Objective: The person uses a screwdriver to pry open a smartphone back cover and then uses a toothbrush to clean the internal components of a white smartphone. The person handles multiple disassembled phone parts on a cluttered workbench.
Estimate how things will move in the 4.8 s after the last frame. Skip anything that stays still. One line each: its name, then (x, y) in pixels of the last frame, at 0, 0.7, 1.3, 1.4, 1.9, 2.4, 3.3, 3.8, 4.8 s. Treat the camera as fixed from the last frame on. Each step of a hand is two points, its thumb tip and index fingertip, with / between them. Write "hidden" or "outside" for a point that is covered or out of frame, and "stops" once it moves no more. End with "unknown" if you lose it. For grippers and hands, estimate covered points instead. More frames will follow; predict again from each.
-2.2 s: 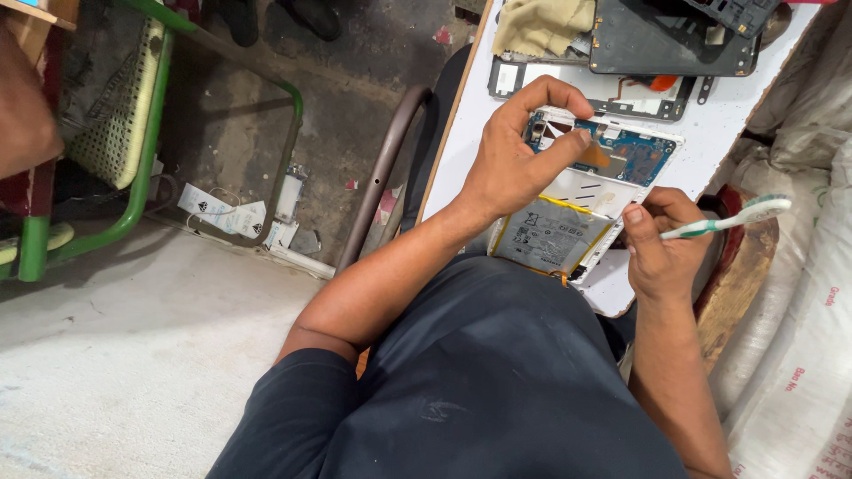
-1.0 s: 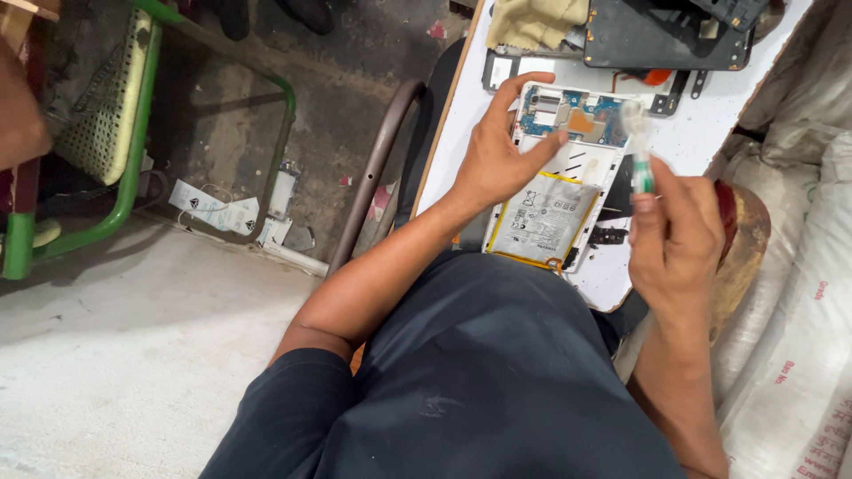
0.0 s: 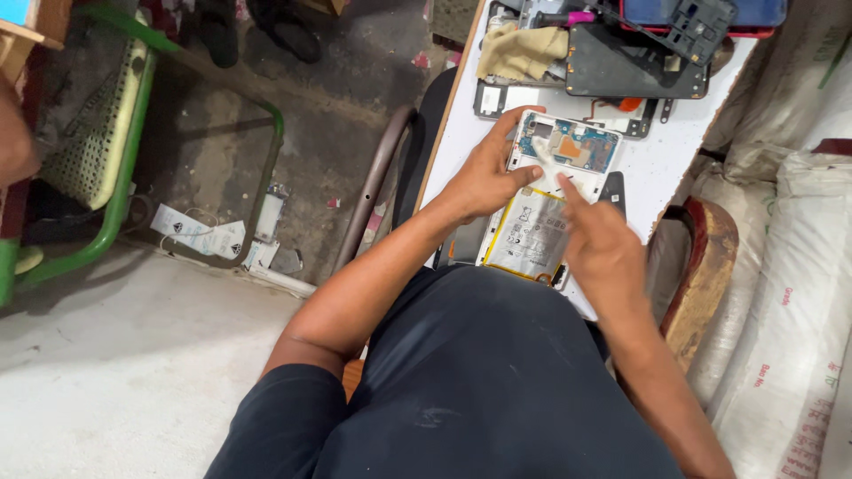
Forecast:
green and white toothbrush: (559, 180) (561, 142) (579, 166) (556, 174) (576, 193) (581, 207) (564, 149) (561, 151) (666, 147)
left hand: (539, 173)/(541, 108) (540, 173)/(533, 109) (538, 171)/(539, 106) (537, 167)/(536, 104) (532, 168)/(531, 106) (534, 169)/(535, 101) (534, 170)/(530, 100) (533, 169)/(528, 103) (549, 193)/(560, 110)
right hand: (583, 216)/(568, 177) (573, 189)/(560, 148) (592, 205)/(585, 193) (584, 223)/(576, 181) (607, 229)/(590, 192) (604, 225)/(594, 208) (580, 183)/(573, 149) (586, 190)/(571, 150) (614, 166)/(645, 140)

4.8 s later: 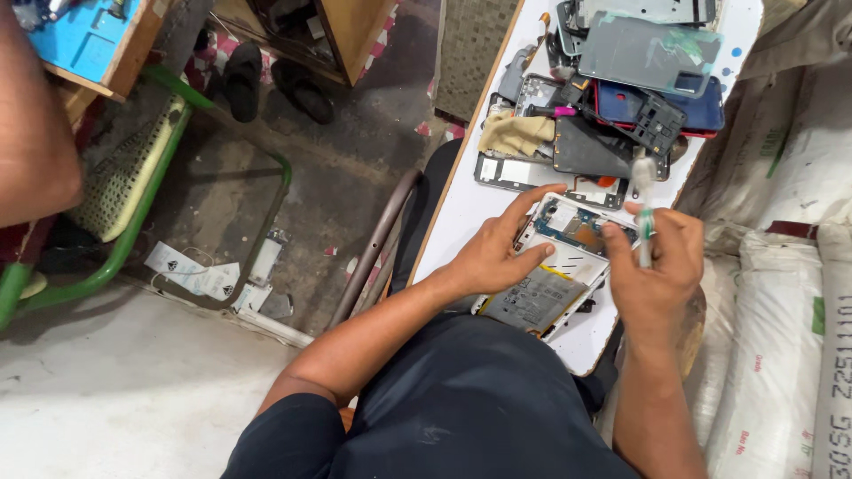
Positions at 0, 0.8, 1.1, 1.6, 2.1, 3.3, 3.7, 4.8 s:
white phone frame with blue circuit board: (556, 262) (542, 269) (576, 271) (563, 265) (574, 276) (590, 272) (573, 266) (557, 257)
green and white toothbrush: (646, 217) (617, 239) (693, 290) (647, 267) (610, 233) (658, 274) (646, 281) hidden
silver battery with yellow edges: (534, 299) (527, 297) (547, 297) (540, 297) (568, 299) (578, 303) (560, 297) (538, 298)
left hand: (548, 251)/(557, 183) (552, 243)/(553, 224) (560, 262)/(561, 246) (548, 243)/(561, 220) (560, 229)/(559, 203) (569, 224)/(574, 204) (550, 218)/(554, 199) (548, 218)/(556, 194)
right hand: (603, 230)/(628, 210) (574, 241)/(585, 233) (621, 261)/(645, 249) (601, 248)/(619, 230) (591, 227)/(608, 216) (638, 260)/(649, 249) (625, 275)/(629, 267) unknown

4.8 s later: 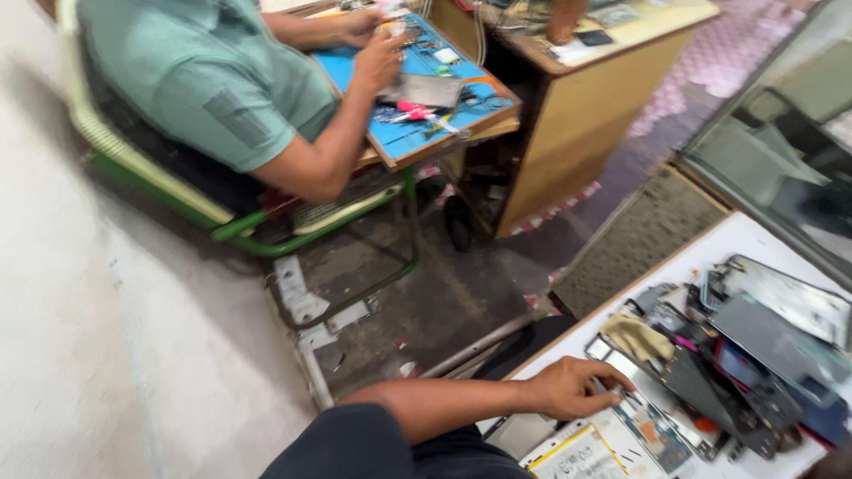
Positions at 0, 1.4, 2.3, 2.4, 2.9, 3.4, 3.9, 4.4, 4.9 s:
white phone frame with blue circuit board: (606, 442) (595, 455) (597, 453) (601, 449) (597, 439) (594, 437) (599, 446) (656, 376) (633, 364)
left hand: (611, 401)/(625, 387) (599, 399)/(611, 385) (601, 396)/(608, 387) (602, 395)/(615, 384) (601, 396)/(614, 387) (598, 386)/(614, 369) (612, 392)/(630, 381) (627, 334)/(640, 314) (646, 318)/(669, 274)

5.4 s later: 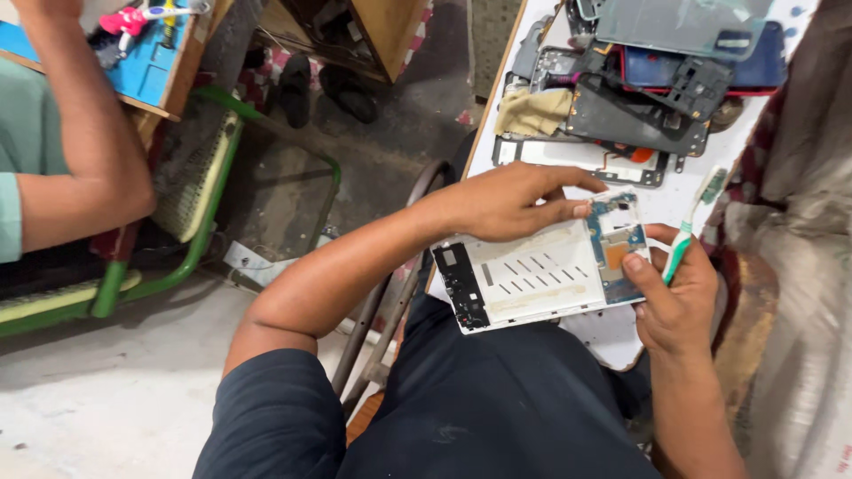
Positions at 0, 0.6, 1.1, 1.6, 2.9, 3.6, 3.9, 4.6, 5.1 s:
white phone frame with blue circuit board: (543, 263) (499, 266) (531, 291) (527, 298) (529, 292) (523, 295) (524, 292) (527, 286) (526, 282)
green and white toothbrush: (686, 237) (639, 223) (679, 235) (648, 258) (643, 294) (641, 308) (645, 300) (679, 306) (637, 376)
left hand: (588, 210)/(601, 188) (555, 215)/(559, 182) (586, 263)/(582, 249) (591, 253)/(588, 243) (570, 257)/(580, 226) (560, 255)/(575, 233) (562, 265)/(584, 232) (582, 279)/(585, 233) (583, 285)/(577, 263)
right hand: (629, 262)/(643, 232) (590, 235)/(610, 222) (614, 236)/(630, 217) (612, 262)/(622, 241) (636, 315)/(648, 293) (628, 314)/(641, 298) (606, 309)/(619, 281) (606, 280)/(626, 285) (600, 289)/(617, 297)

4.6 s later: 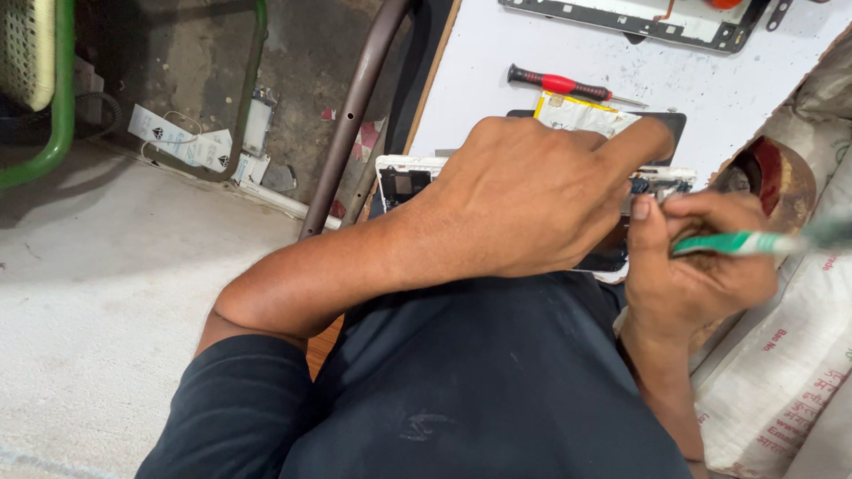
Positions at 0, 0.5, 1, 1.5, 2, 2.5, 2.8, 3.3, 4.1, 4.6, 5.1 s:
white phone frame with blue circuit board: (539, 216) (543, 215) (541, 225) (540, 224) (616, 154) (577, 148) (565, 149) (539, 170) stops
green and white toothbrush: (752, 243) (679, 342) (744, 364) (782, 317) outside outside (846, 218) (804, 177) (654, 168) (644, 174) (598, 180)
tiny metallic phone component: hidden (653, 225) (674, 254) (709, 224) (837, 182) (832, 192) (751, 157) (685, 139) (651, 104) (632, 96) (585, 112)
left hand: (625, 206)/(645, 133) (629, 219)/(625, 183) (633, 219)/(622, 191) (626, 203)/(627, 163) (685, 84)/outside (693, 74)/outside (664, 103)/(702, 66) (691, 137)/(696, 118) (644, 110)/(655, 94) (624, 104)/(638, 83) (585, 112)/(587, 104)
right hand: (646, 200)/(675, 207) (642, 217)/(667, 229) (661, 238)/(718, 267) (701, 231)/(744, 237) outside/(828, 198) outside/(816, 215) (771, 167)/(742, 173) (712, 162)/(692, 142) (659, 189)/(673, 142) (658, 200)/(671, 153) (601, 208)/(607, 173)

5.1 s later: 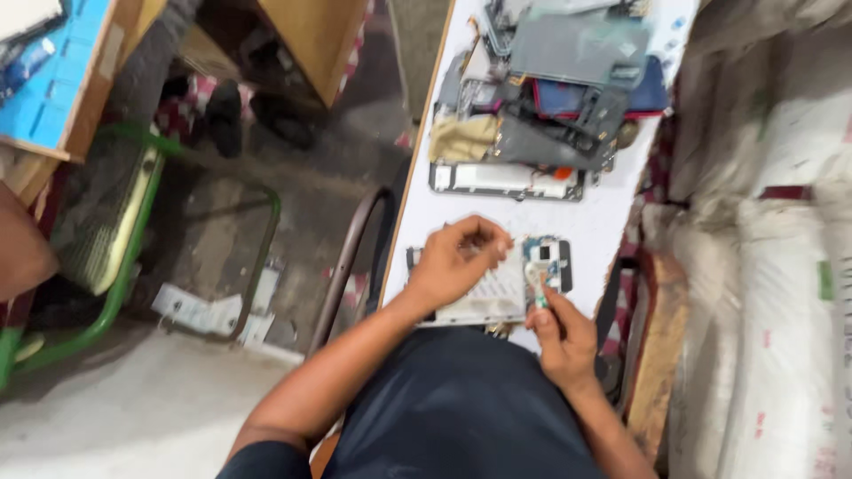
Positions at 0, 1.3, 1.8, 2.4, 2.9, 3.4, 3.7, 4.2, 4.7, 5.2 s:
green and white toothbrush: (538, 290) (581, 268) (538, 285) (537, 294) (537, 293) (533, 289) (540, 290) (548, 294) (544, 295) (554, 278)
tiny metallic phone component: (509, 245) hidden hidden (514, 263) (511, 265) (510, 266) (517, 259) (524, 261) (530, 263) (536, 264)
left hand: (508, 245)/(510, 240) (529, 278)/(536, 264) (509, 267)/(506, 243) (509, 264)/(499, 245) (505, 273)/(492, 252) (506, 266)/(487, 249) (511, 262)/(491, 248) (520, 262)/(500, 247) (525, 265)/(505, 247) (529, 262)/(505, 245)
right hand: (544, 310)/(544, 285) (566, 275)/(579, 238) (558, 317)/(551, 280) (548, 317)/(546, 282) (548, 321)/(541, 285) (542, 314)/(539, 280) (548, 314)/(545, 280) (557, 314)/(555, 279) (564, 314)/(558, 278) (571, 309)/(566, 276)

